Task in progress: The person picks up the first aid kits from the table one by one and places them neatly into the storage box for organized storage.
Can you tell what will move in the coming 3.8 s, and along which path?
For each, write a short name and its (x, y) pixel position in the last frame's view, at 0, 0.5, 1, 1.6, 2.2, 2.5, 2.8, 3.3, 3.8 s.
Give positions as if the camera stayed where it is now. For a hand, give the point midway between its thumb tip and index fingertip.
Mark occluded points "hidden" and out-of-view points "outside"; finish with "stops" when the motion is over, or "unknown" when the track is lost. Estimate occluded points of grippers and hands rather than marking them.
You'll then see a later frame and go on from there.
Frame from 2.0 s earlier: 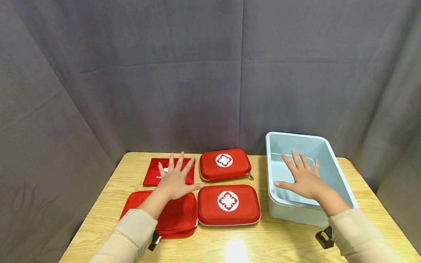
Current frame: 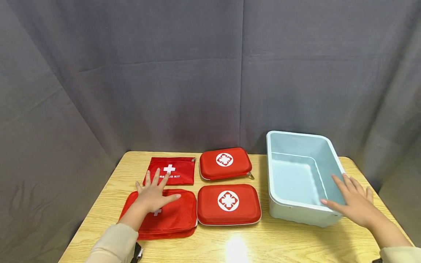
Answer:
left hand: (177, 181) (168, 184) (160, 187) (153, 192) (151, 194) (145, 197) (142, 198) (137, 204) (136, 210)
right hand: (322, 182) (327, 185) (330, 188) (330, 190) (328, 188) stops

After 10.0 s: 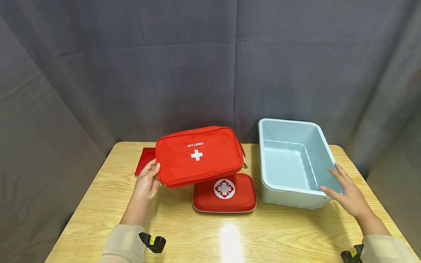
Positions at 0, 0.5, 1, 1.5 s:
large red soft first aid bag: (198, 156) (209, 153) (220, 151) hidden
left hand: (164, 159) (172, 155) (183, 149) unknown

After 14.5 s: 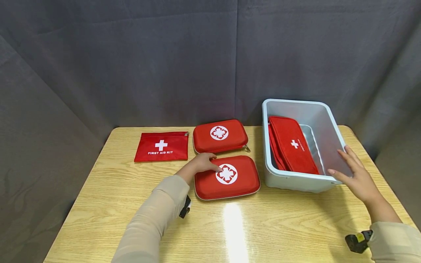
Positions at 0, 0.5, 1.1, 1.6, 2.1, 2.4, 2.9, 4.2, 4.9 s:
red hard-shell first aid case: (227, 178) (226, 177) (225, 177) (224, 179) (223, 179) (221, 174) (222, 164) (233, 135) (247, 131)
left hand: (220, 161) (217, 163) (214, 168) (211, 169) (208, 169) (206, 166) (207, 161) (217, 141) (229, 138)

